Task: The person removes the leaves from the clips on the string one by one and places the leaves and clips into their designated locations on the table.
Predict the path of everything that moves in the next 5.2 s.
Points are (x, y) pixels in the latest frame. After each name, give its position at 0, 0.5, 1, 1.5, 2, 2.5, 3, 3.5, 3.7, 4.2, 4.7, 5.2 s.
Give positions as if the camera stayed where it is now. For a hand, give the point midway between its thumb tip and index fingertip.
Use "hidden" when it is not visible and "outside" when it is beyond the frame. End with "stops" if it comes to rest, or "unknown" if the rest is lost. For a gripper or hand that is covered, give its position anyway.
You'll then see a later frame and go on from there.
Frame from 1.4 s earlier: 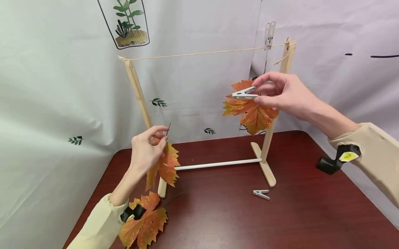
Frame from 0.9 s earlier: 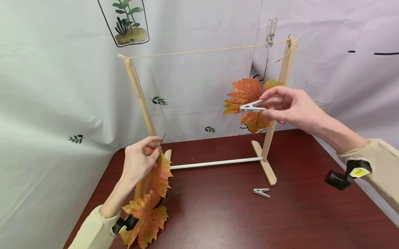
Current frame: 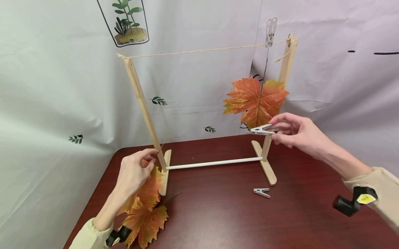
orange maple leaf: (145, 190) (142, 197) (139, 203) (136, 210) (135, 215) (135, 220) (135, 223) (136, 226) stops
white clothespin: (263, 130) (268, 143) (269, 152) (269, 160) (269, 165) (269, 171) (268, 177) (267, 185) (267, 188) (266, 193) (266, 199) (267, 201)
left hand: (150, 158) (148, 164) (146, 170) (146, 175) (146, 180) (144, 184) (144, 188) (147, 191) (146, 192) (147, 195) (149, 196) (150, 198)
right hand: (271, 132) (275, 145) (277, 155) (276, 163) (276, 170) (276, 176) (274, 182) (273, 189) (272, 192) (272, 198) (273, 203) (273, 205)

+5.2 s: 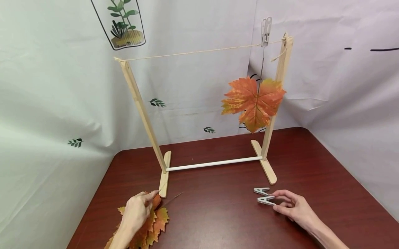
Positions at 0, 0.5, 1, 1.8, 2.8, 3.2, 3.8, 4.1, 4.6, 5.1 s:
orange maple leaf: (137, 229) (135, 229) (134, 230) (127, 231) (123, 229) stops
left hand: (150, 200) (151, 201) (152, 202) (156, 198) (186, 152) (196, 135) (222, 108) (228, 98) (238, 85) (244, 79)
right hand: (273, 204) (272, 205) (272, 204) (279, 198) (283, 155) (281, 131) (280, 100) (283, 83) (289, 54) (289, 31)

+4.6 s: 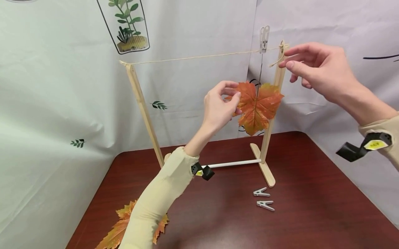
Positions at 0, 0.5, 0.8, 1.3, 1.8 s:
left hand: (238, 89) (243, 83) (247, 79) (251, 75) (255, 73)
right hand: (286, 60) (286, 39) (282, 30) (275, 25) (268, 22)

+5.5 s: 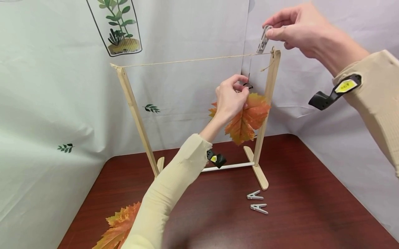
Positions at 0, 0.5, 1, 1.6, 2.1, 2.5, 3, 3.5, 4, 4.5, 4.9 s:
orange maple leaf: (242, 117) (236, 120) (229, 124) (217, 132) (212, 138) (205, 145) (200, 153) (191, 162) (182, 171) (173, 179) (164, 186)
white clothespin: (264, 39) (267, 41) (268, 45) (268, 53) (268, 63) (267, 74) (266, 92) (265, 108) (264, 120) (263, 131) (264, 139)
left hand: (246, 84) (239, 87) (232, 91) (222, 98) (214, 106) (208, 113) (204, 121) (197, 130) (190, 140) (182, 147) (176, 153)
right hand: (264, 29) (266, 31) (267, 34) (270, 43) (271, 54) (271, 68) (272, 89) (272, 106) (271, 119) (270, 131) (271, 139)

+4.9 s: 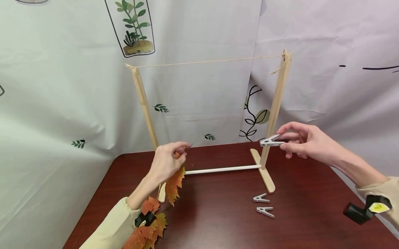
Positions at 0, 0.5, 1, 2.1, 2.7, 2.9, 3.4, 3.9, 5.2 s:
orange maple leaf: (171, 184) (159, 194) (153, 202) (141, 218) (139, 224) (139, 225) (137, 227) (136, 226) (131, 224)
white clothespin: (272, 142) (272, 152) (273, 161) (273, 182) (272, 193) (271, 198) (271, 207) (269, 215) (268, 222)
left hand: (184, 152) (176, 161) (170, 169) (159, 184) (156, 191) (156, 193) (155, 198) (155, 201) (159, 209)
right hand: (280, 142) (280, 153) (281, 163) (281, 185) (279, 197) (278, 202) (278, 211) (276, 220) (274, 226)

